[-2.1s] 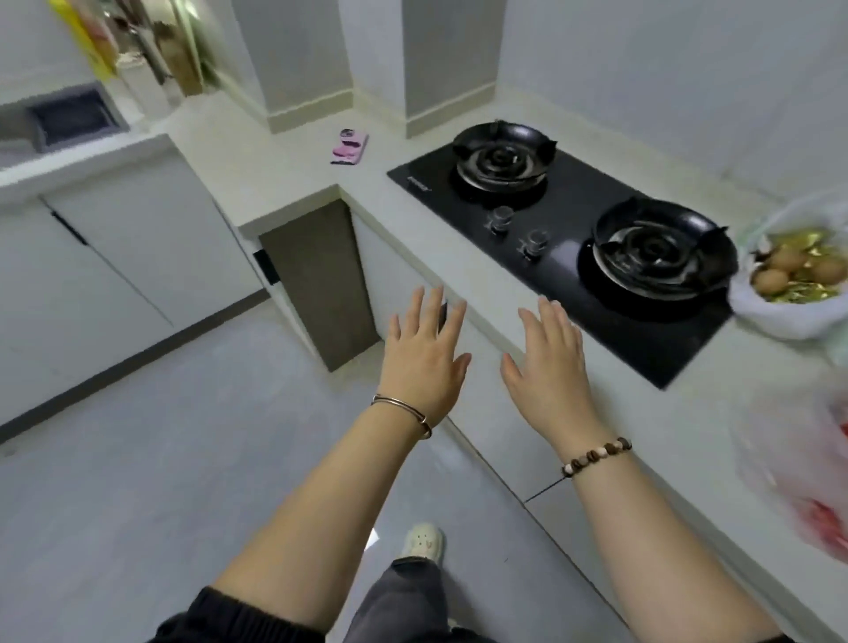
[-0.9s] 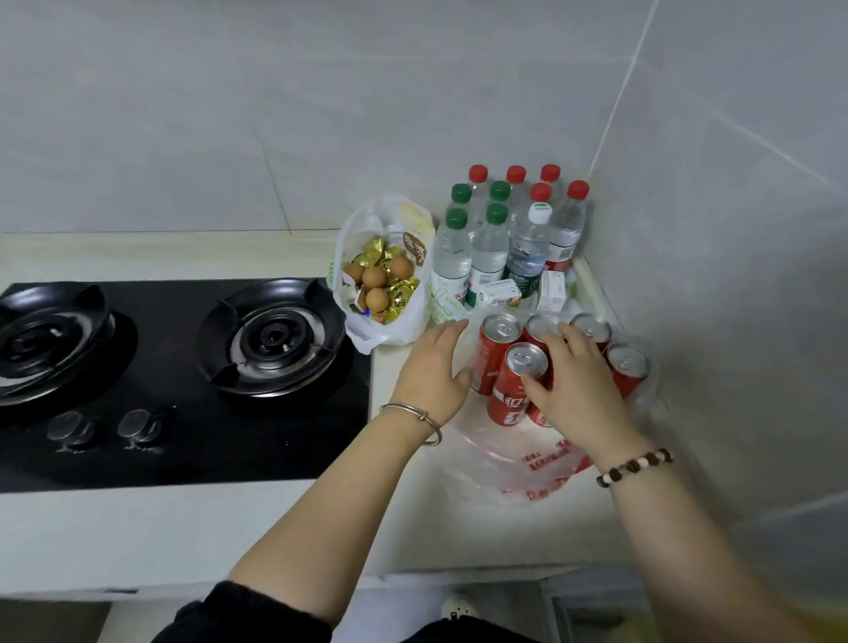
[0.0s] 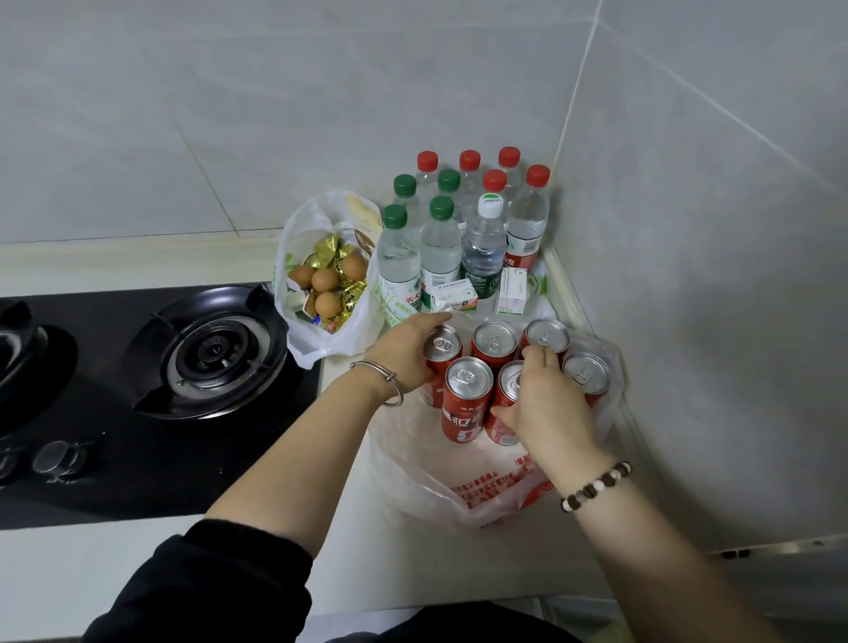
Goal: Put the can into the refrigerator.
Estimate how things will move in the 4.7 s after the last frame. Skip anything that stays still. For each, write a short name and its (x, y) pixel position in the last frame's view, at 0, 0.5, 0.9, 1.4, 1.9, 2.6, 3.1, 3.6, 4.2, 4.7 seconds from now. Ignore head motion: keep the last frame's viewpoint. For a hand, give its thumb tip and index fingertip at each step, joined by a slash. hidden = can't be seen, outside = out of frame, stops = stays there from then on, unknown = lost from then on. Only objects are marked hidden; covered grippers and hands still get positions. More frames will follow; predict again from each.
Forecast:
red cola can: (439, 362) (423, 377) (413, 395) (258, 552) hidden hidden hidden hidden hidden hidden
red cola can: (506, 402) (506, 408) (510, 412) (374, 492) outside hidden hidden hidden hidden hidden
left hand: (442, 373)/(447, 313) (436, 397)/(421, 346) (425, 410)/(405, 355) (301, 553)/(242, 478) unknown
right hand: (490, 407)/(523, 357) (511, 419)/(521, 368) (521, 412)/(525, 366) (374, 510)/(378, 442) outside unknown

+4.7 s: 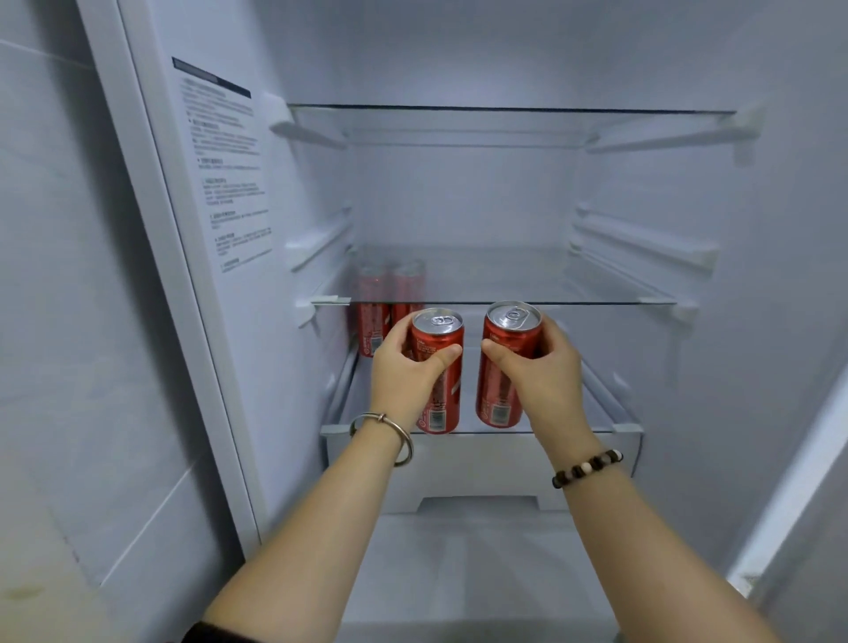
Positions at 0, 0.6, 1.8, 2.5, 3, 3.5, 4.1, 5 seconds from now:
red cola can: (436, 370) (413, 363) (381, 327) (378, 322) (377, 319) (377, 319) (371, 319) (362, 325)
red cola can: (506, 365) (483, 363) (413, 327) (410, 324) (411, 324) (412, 325) (405, 323) (397, 324)
left hand: (458, 346)/(437, 313) (427, 334)/(407, 308) (378, 357)/(362, 338) (374, 345)/(346, 330) (372, 343)/(344, 323) (370, 341)/(346, 323) (361, 350)/(338, 324) (365, 372)/(352, 341)
right hand: (480, 344)/(507, 309) (457, 351)/(484, 314) (400, 353)/(408, 338) (397, 350)/(405, 334) (446, 301)/(436, 316) (410, 296)/(394, 312) (426, 313)/(393, 325) (410, 320)/(394, 335)

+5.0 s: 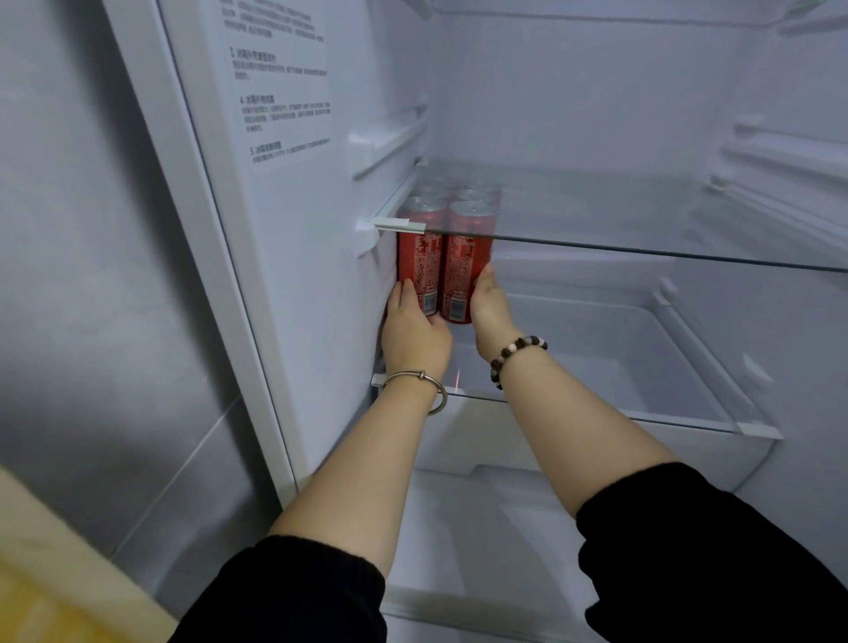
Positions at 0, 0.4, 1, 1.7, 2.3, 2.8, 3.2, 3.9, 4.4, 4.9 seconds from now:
left hand: (425, 317)/(413, 277) (444, 349)/(445, 305) outside unknown
right hand: (485, 259)/(461, 275) (502, 314)/(495, 317) outside unknown

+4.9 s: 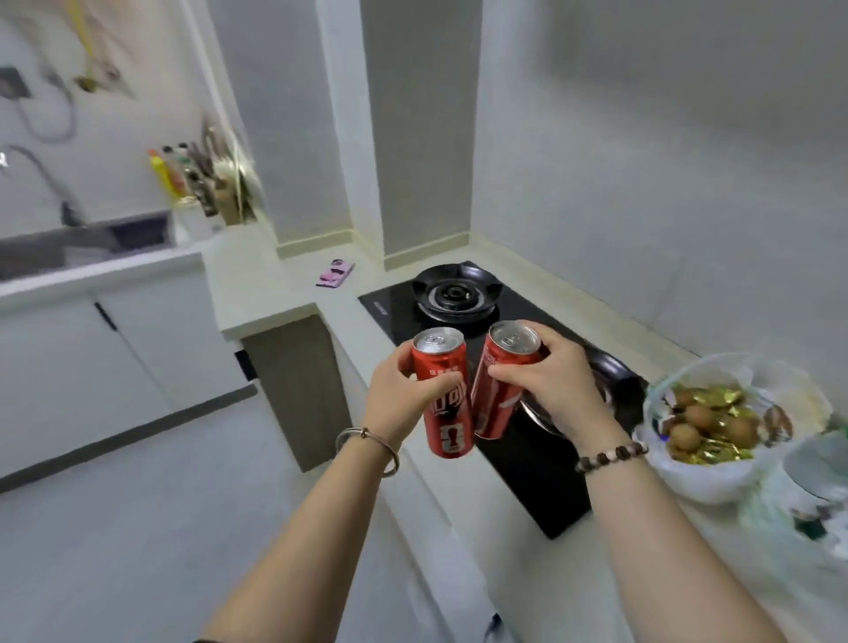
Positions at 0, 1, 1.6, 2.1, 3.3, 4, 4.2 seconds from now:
red cola can: (444, 392) outside hidden hidden hidden hidden hidden
red cola can: (501, 379) outside hidden hidden hidden hidden hidden
left hand: (460, 377)/(446, 343) outside unknown
right hand: (486, 376)/(499, 332) outside unknown

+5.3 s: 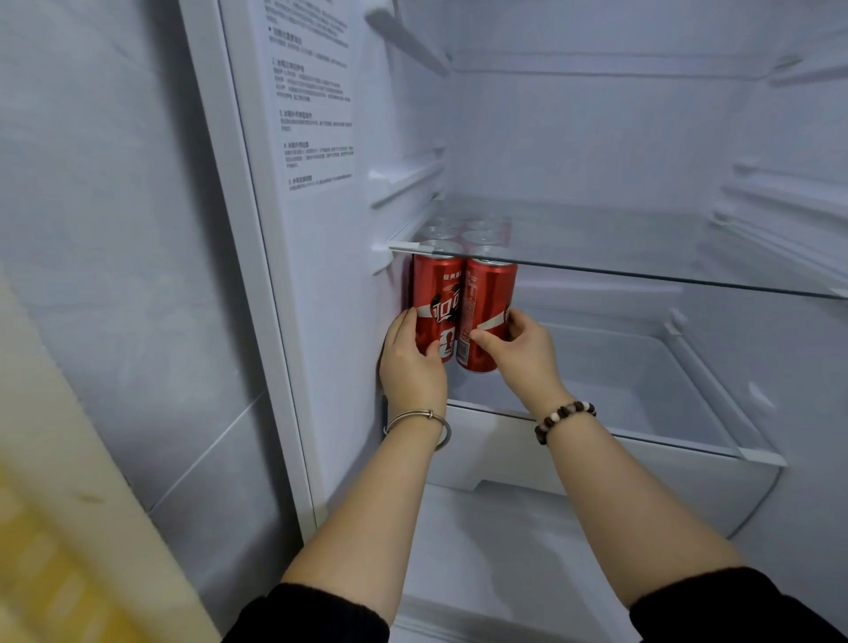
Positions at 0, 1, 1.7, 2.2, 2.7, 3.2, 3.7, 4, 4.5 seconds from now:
left hand: (437, 341)/(419, 305) (432, 347)/(419, 305) (569, 490)/(583, 459) outside unknown
right hand: (471, 329)/(482, 306) (457, 329)/(475, 310) (623, 519)/(648, 485) outside unknown

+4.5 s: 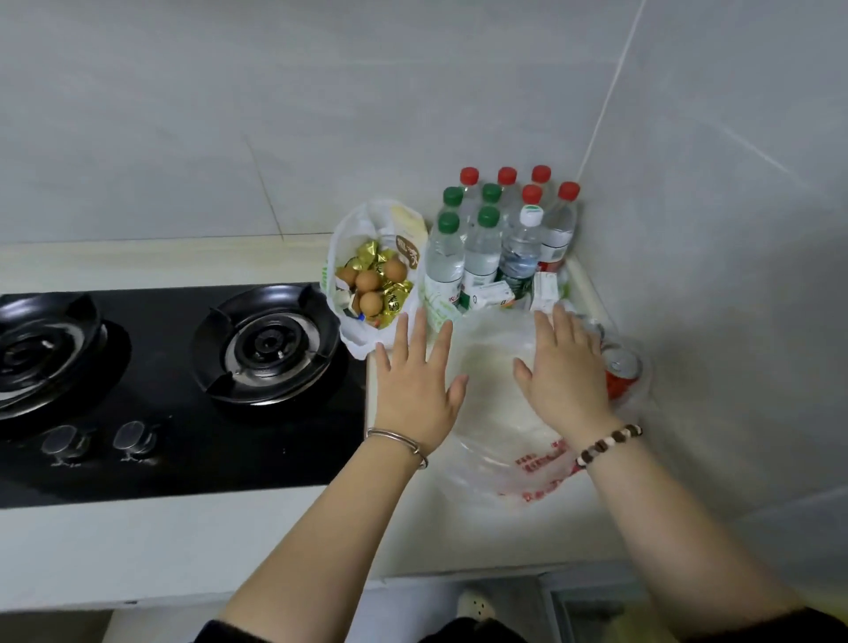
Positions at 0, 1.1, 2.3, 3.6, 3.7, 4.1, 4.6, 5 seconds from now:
red cola can: (595, 337) (509, 372) (315, 342) hidden hidden hidden hidden hidden
red cola can: (616, 373) (591, 397) (367, 338) hidden hidden hidden hidden hidden
left hand: (463, 372)/(443, 334) (526, 371)/(520, 310) (326, 362)/(294, 295) unknown
right hand: (515, 358)/(540, 311) (572, 385)/(580, 336) (343, 352)/(346, 259) unknown

